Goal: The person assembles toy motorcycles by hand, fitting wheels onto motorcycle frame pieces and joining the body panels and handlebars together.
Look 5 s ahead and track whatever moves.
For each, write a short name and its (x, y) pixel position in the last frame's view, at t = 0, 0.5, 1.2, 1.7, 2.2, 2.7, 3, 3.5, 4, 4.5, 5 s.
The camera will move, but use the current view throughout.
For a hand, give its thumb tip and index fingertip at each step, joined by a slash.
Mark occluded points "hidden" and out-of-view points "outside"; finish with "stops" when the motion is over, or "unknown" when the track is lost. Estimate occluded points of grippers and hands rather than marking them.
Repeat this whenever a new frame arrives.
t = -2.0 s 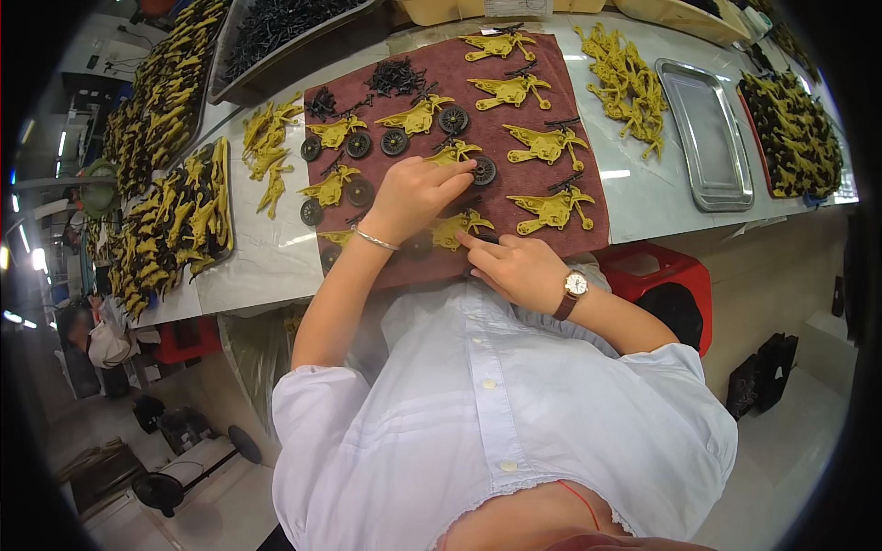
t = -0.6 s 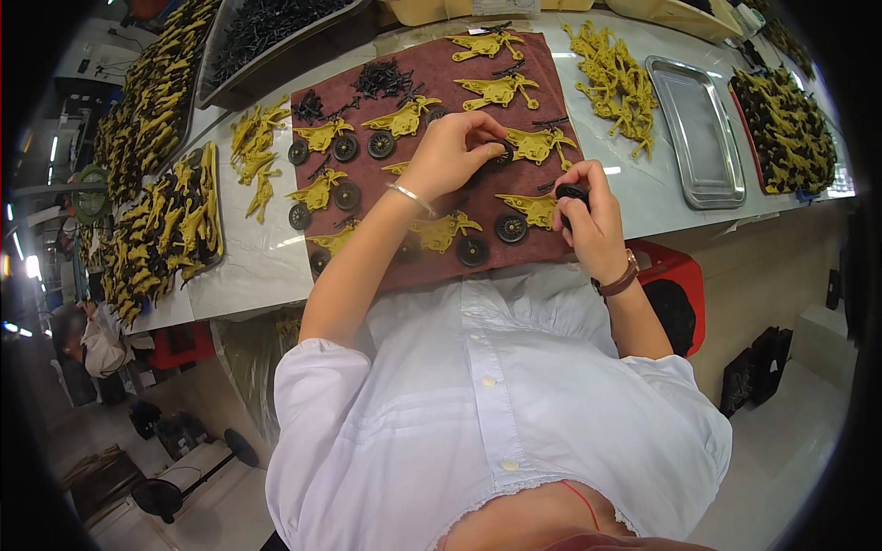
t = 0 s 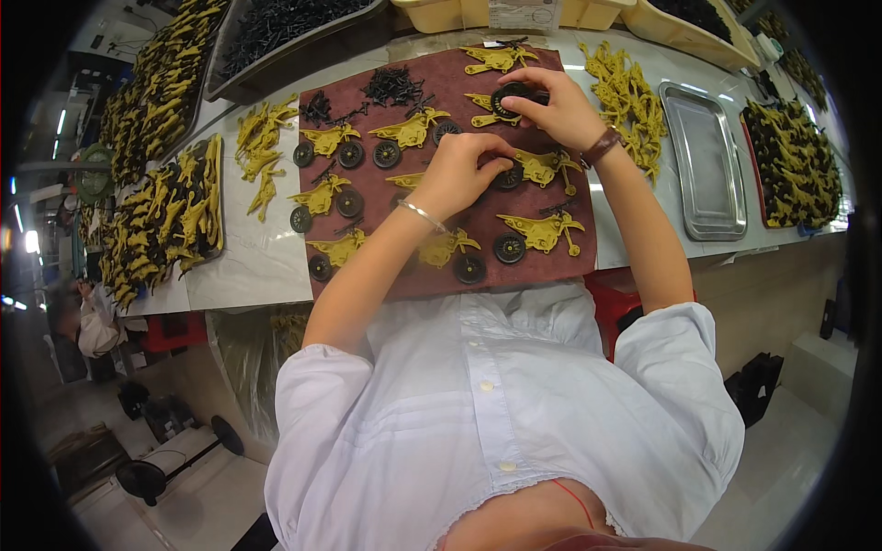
black toy wheel: (515, 99) (482, 113) (479, 118) (478, 122) hidden hidden hidden hidden hidden hidden hidden
left hand: (507, 168)/(509, 155) (505, 170)/(506, 162) (471, 136)/(475, 129) (472, 135)/(472, 126) (504, 145)/(511, 121) (508, 144)/(506, 124) (512, 97)/(518, 84) (518, 96)/(517, 91) (512, 110)/(523, 102) (513, 109)/(524, 101) (506, 111)/(517, 85)
right hand: (504, 103)/(501, 87) (475, 115)/(477, 99) (468, 60)/(471, 53) (532, 35)/(532, 24) (528, 65)/(528, 55) (524, 68)/(523, 58) (534, 51)/(531, 48) (537, 119)/(528, 113) (538, 142)/(529, 133) (535, 142)/(524, 129) (542, 111)/(530, 109)

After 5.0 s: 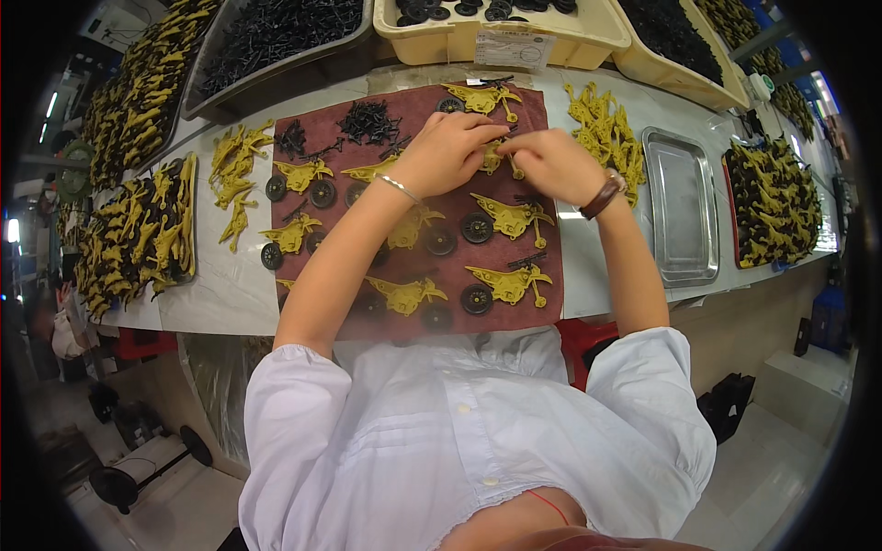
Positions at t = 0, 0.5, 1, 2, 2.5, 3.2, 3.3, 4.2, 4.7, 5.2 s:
black toy wheel: hidden hidden hidden hidden hidden hidden hidden (489, 258) (494, 261) (525, 169)
black toy wheel: hidden hidden hidden hidden hidden hidden hidden (489, 251) (487, 264) (467, 239)
left hand: (485, 157)/(499, 130) (476, 170)/(483, 129) (471, 171)/(474, 135) (364, 280)/(353, 249) (378, 287)/(372, 258) (385, 312)/(380, 284) (386, 308)/(382, 279) (467, 242)/(486, 220) (477, 243)/(490, 218) (451, 250)/(461, 215)
right hand: (522, 159)/(509, 155) (517, 108)/(511, 89) (515, 8)/(523, 5) (412, 11)/(408, 12) (426, 49)/(410, 35) outside outside (517, 267)/(521, 241) (508, 270)/(515, 248) (531, 163)/(537, 160)

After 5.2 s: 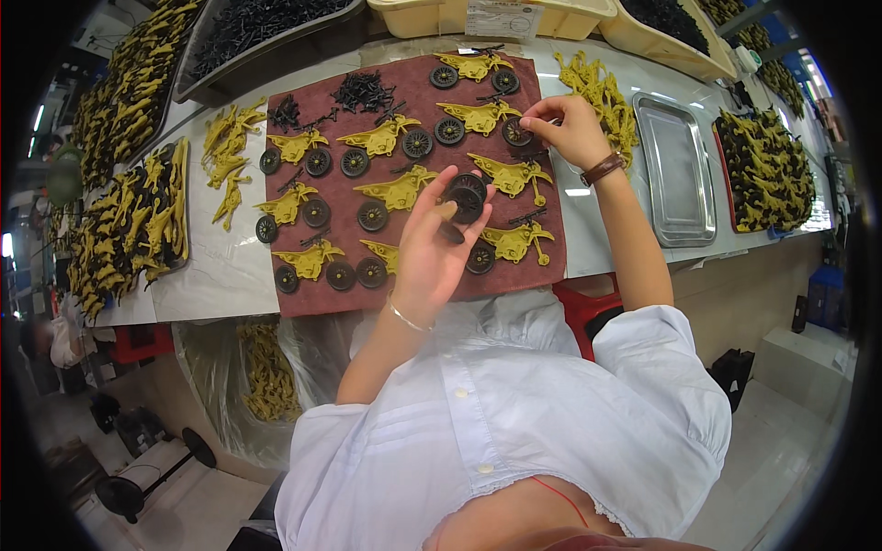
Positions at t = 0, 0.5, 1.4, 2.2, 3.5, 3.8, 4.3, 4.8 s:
black toy wheel: (464, 197) (501, 215) (543, 197) stops
black toy wheel: (551, 208) (553, 200) hidden (550, 263) (540, 258) stops
black toy wheel: (463, 207) (491, 229) (506, 265) (479, 267) (558, 311) (571, 319) stops
left hand: (450, 205)/(458, 172) (490, 223)/(494, 187) (506, 266)/(516, 255) (505, 257)/(506, 247) (559, 310)/(554, 302) (575, 321)/(566, 313) (582, 323)/(569, 312) (584, 323)/(569, 309)
right hand: (524, 124)/(529, 122) (514, 210)/(509, 193) (545, 189)/(542, 179) (556, 257)/(551, 247) (615, 311)/(629, 302) (597, 338)/(618, 334) (606, 337)/(618, 337) (607, 338)/(623, 337)

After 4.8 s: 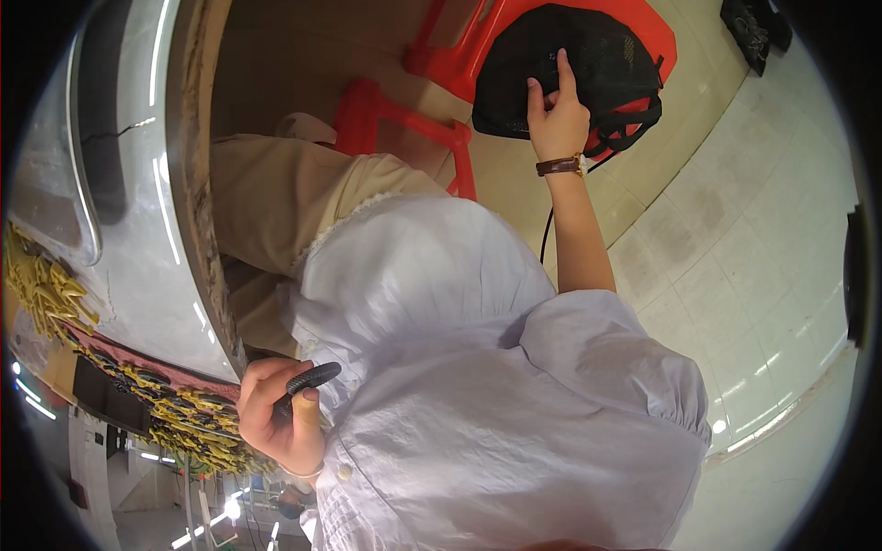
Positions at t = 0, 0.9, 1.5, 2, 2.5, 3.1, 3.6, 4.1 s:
black toy wheel: (313, 377) (324, 365) (332, 358) (334, 353) (335, 357) (324, 391) (299, 426) (212, 458)
black bag: (565, 73) (566, 81) (564, 83) (564, 83) (563, 81) (557, 72) (466, 230) (466, 230)
left hand: (318, 386)/(296, 365) (328, 371)/(306, 353) (337, 364)/(313, 346) (338, 361)/(313, 343) (337, 365)/(315, 347) (325, 399)/(305, 378) (298, 427)/(281, 417) (243, 464)/(213, 475)
right hand: (534, 84)/(561, 57) (518, 92)/(546, 62) (524, 87)/(550, 68) (532, 89)/(541, 72) (554, 94)/(555, 71) (571, 81)/(572, 75) (319, 436)/(267, 409) (214, 460)/(201, 440)

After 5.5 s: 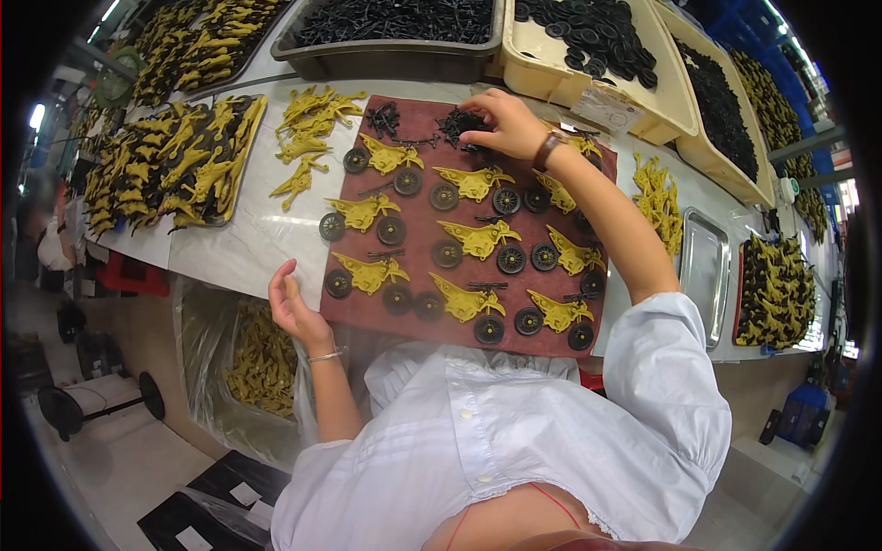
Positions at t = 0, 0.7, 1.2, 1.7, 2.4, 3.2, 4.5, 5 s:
small black plastic pieces: (470, 124) (481, 91) (499, 131) (551, 194) (537, 214) (528, 223) (551, 166) (488, 188)
left hand: (287, 277)/(288, 264) (299, 273)/(300, 263) (286, 271)/(288, 261) (432, 224)/(437, 213) (470, 211)/(468, 203) (461, 270)/(473, 250) (459, 277)/(476, 249) (412, 212)/(411, 203)
right hand: (471, 135)/(468, 114) (483, 96)/(477, 85) (516, 105)/(499, 115) (550, 154)/(554, 185) (510, 211)/(511, 212) (513, 229)/(504, 220) (535, 129)/(534, 163) (446, 195)/(445, 192)

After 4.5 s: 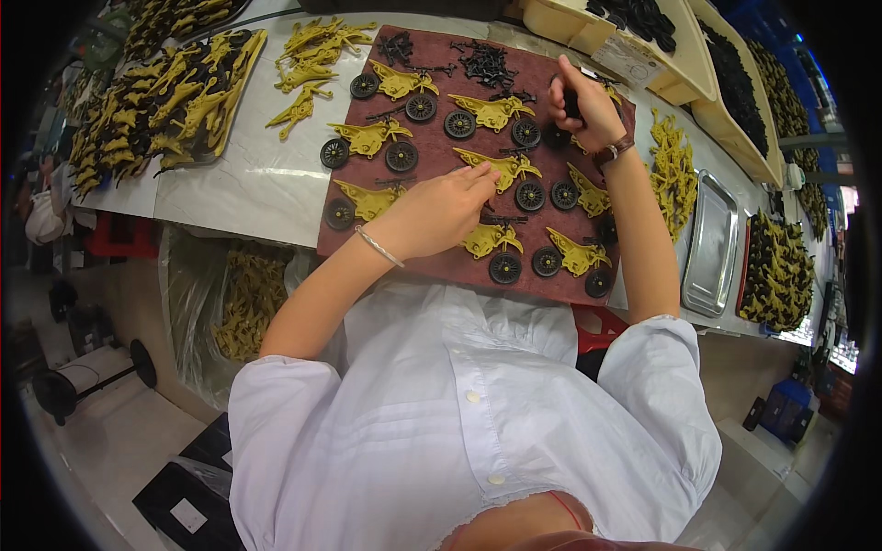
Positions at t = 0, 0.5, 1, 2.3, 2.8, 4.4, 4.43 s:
small black plastic pieces: (572, 103) (511, 112) hidden (444, 122) (415, 134) (408, 201) (406, 202)
left hand: (472, 209)/(492, 180) (427, 132)/(426, 124) (367, 107)/(371, 90) (417, 125)/(414, 105) (359, 154)/(351, 133) (389, 205)/(385, 194) (390, 205)/(386, 196)
right hand: (557, 66)/(555, 99) (466, 115)/(463, 116) (411, 93)/(409, 87) (410, 54)/(384, 86) (379, 143)/(372, 137) (391, 225)/(372, 171) (390, 227)/(372, 174)

